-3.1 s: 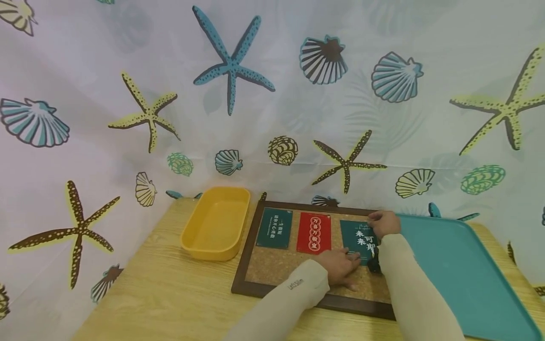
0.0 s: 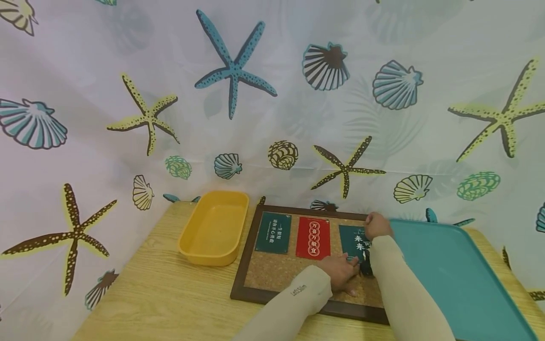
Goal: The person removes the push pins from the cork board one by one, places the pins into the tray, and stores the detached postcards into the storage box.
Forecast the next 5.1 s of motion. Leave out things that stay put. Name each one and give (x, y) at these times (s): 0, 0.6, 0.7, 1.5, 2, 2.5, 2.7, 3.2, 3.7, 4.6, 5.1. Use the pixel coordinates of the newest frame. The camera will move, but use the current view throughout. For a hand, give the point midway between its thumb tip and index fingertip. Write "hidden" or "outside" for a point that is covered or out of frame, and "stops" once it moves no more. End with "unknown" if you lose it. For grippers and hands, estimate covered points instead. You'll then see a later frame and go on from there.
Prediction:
right hand: (365, 223) (365, 222) (365, 222) (366, 223) (365, 223) (366, 222) (367, 222) (372, 225) (385, 234) (421, 263) (436, 276)

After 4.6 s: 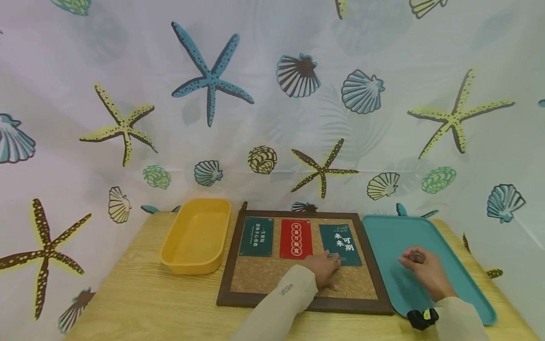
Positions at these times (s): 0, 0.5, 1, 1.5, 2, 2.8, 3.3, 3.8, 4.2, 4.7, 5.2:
left hand: (339, 271) (338, 270) (339, 271) (339, 271) (339, 271) (339, 271) (339, 271) (339, 271) (341, 266) (341, 255) (339, 245)
right hand: (394, 254) (407, 264) (412, 272) (410, 272) (410, 269) (409, 268) (406, 265) (388, 258) (366, 256) (347, 258) (343, 257)

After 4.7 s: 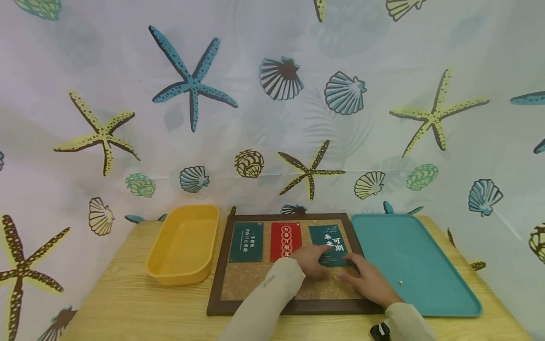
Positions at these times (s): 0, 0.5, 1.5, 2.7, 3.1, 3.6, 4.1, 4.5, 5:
teal postcard with large white characters: (329, 244) (328, 245) (328, 245) (329, 245) (329, 244) (331, 242) (331, 242) (330, 240) (311, 228)
left hand: (331, 256) (329, 246) (312, 224) (311, 225) (317, 229) (323, 237) (324, 238) (323, 235) (301, 225)

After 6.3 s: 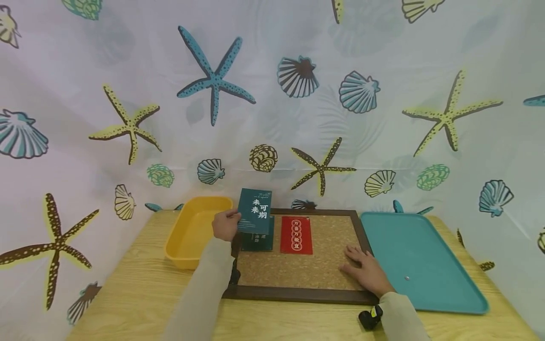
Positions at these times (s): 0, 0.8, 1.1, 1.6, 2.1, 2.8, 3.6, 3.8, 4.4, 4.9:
teal postcard with large white characters: (255, 211) (226, 213) (217, 215) (206, 218) (205, 227) (205, 233) stops
left hand: (242, 210) (215, 213) (205, 215) (196, 217) (195, 222) (197, 222) (200, 219) (201, 218) (207, 217) (217, 219)

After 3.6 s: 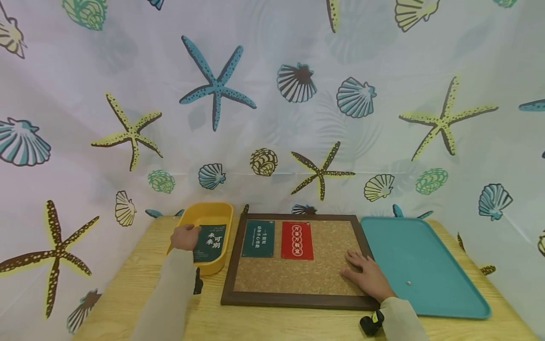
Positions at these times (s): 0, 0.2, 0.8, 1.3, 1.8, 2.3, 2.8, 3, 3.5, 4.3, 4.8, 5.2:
left hand: (200, 224) (202, 223) (207, 222) (217, 224) (231, 222) (252, 226) (269, 241) (274, 247) (291, 261) (295, 271) stops

